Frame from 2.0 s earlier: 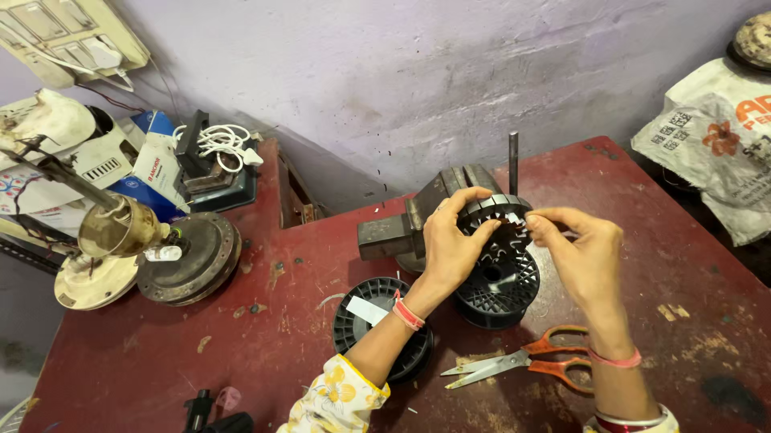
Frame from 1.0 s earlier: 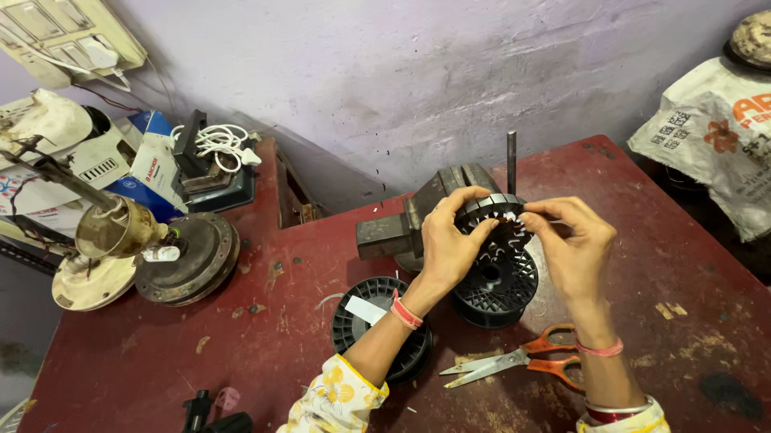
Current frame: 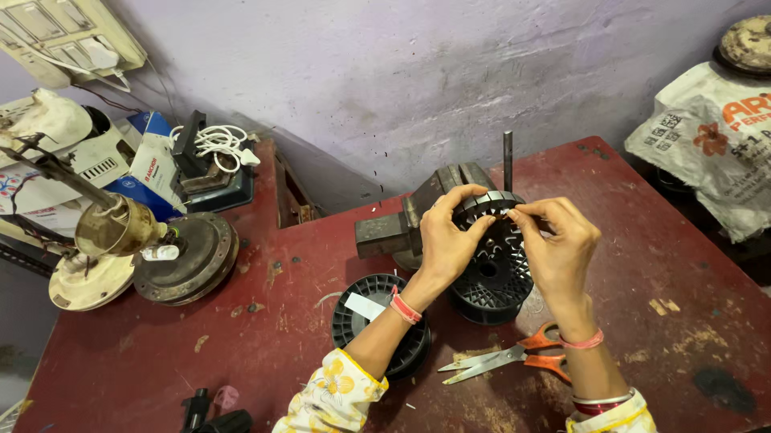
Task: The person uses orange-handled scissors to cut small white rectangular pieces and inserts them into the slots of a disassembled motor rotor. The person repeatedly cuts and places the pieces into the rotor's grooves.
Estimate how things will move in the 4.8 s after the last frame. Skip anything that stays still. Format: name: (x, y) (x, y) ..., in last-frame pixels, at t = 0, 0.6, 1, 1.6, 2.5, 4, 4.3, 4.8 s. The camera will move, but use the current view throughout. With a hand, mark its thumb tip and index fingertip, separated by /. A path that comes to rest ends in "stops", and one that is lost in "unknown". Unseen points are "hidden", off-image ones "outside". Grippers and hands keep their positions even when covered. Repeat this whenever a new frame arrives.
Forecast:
orange-handled scissors: (519, 354) (519, 354) (519, 354) (519, 354) (519, 354) (528, 370) (537, 368) (524, 300)
small white paper piece: hidden hidden hidden hidden (401, 302) (423, 227) (420, 228) (427, 235)
left hand: (490, 218)/(481, 189) (491, 218)/(482, 189) (490, 217)/(481, 189) (490, 219)/(482, 190) (392, 291)/(393, 278) (420, 228)/(421, 218) stops
right hand: (513, 211)/(521, 207) (517, 210)/(525, 208) (515, 209)/(525, 207) (519, 210)/(526, 209) (555, 316)/(558, 309) (583, 367)/(567, 350) (607, 378)/(596, 364) (563, 341)/(565, 333)

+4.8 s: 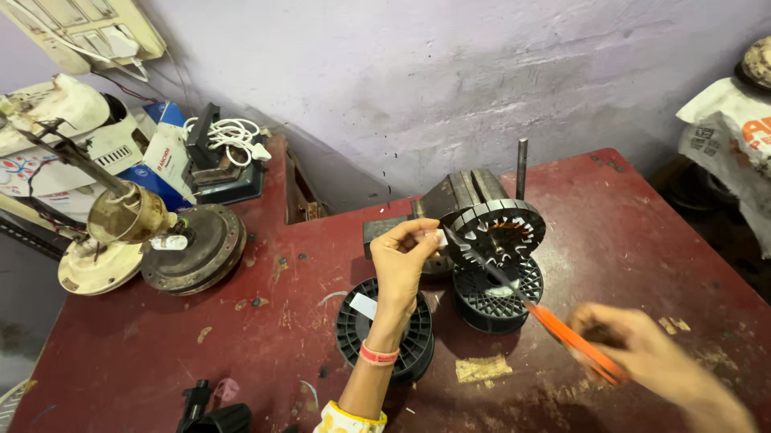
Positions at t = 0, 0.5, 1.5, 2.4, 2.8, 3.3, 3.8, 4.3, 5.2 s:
orange-handled scissors: (534, 309) (478, 286) (472, 274) (472, 279) (474, 281) (470, 289) (534, 372) (525, 354) (524, 357)
small white paper piece: (438, 238) (436, 230) (448, 241) (445, 250) (448, 251) (456, 248) (422, 224) (432, 224) (445, 229)
left hand: (437, 234)/(435, 225) (435, 233)/(430, 218) (443, 241)/(442, 233) (441, 242)/(441, 238) (444, 244)/(442, 238) (451, 245)/(449, 239) (417, 223)/(414, 219) (425, 228)/(423, 218) (430, 224)/(441, 222)
right hand: (572, 353)/(574, 345) (487, 332)/(485, 285) (463, 331)/(480, 269) (462, 330)/(479, 274) (464, 326)/(478, 277) (463, 333)/(478, 284) (572, 407)/(550, 360) (562, 372)/(541, 339) (460, 229)/(455, 219)

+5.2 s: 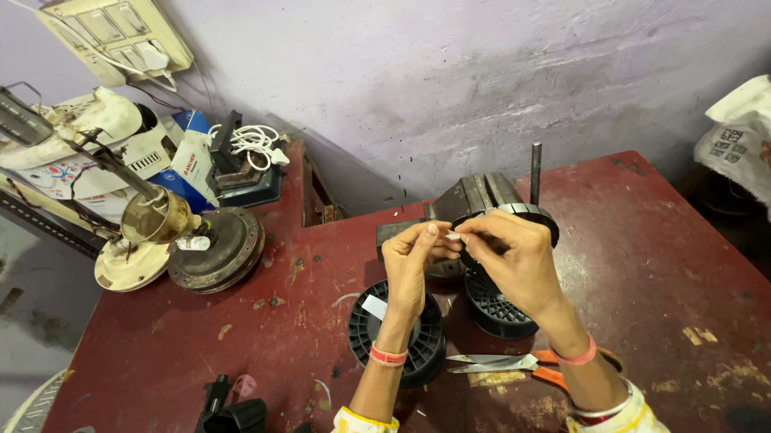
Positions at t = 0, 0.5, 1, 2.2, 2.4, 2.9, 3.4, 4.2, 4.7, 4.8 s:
small white paper piece: (453, 235) (446, 230) (448, 230) (501, 203) (522, 202) (531, 203) (526, 200) (561, 205) (557, 235) (553, 236)
left hand: (438, 229)/(449, 227) (443, 230)/(449, 224) (445, 233)/(448, 227) (494, 202)/(496, 200) (513, 201)/(513, 198) (524, 201)/(527, 194) (521, 200)/(524, 193) (525, 207)/(533, 196) (528, 209)/(534, 200) (528, 210)/(533, 203)
right hand: (467, 234)/(462, 224) (458, 225)/(454, 218) (457, 232)/(453, 221) (506, 205)/(501, 195) (526, 201)/(524, 194) (532, 207)/(532, 189) (529, 204)/(531, 189) (571, 210)/(573, 195) (567, 238)/(568, 228) (564, 239)/(563, 231)

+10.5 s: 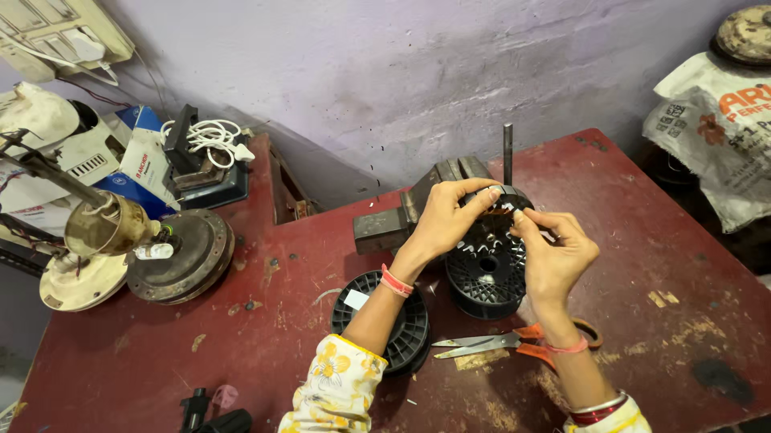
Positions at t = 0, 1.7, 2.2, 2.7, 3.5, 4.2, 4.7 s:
left hand: (494, 192)/(498, 187) (495, 194)/(500, 190) (495, 194)/(500, 190) (495, 195)/(501, 190) (498, 198)/(504, 184) (495, 196)/(498, 191) (501, 206)/(499, 187)

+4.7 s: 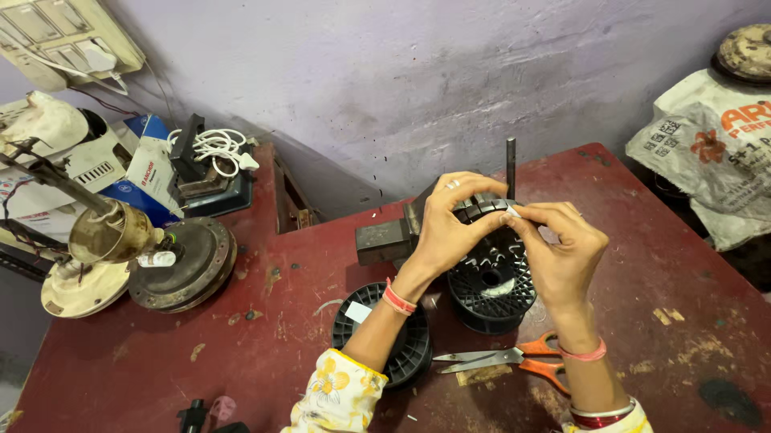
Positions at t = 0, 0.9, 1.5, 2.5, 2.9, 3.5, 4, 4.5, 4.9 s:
small white paper piece: (512, 213) (513, 218) (531, 223) (523, 227) stops
right hand: (508, 215)/(516, 204) (514, 223)/(520, 209) (538, 228)/(539, 217) (533, 231)/(535, 224) (533, 230)/(532, 225) (530, 230)/(531, 223) (526, 228)/(525, 223) (530, 231)/(532, 221) (536, 231)/(533, 219)

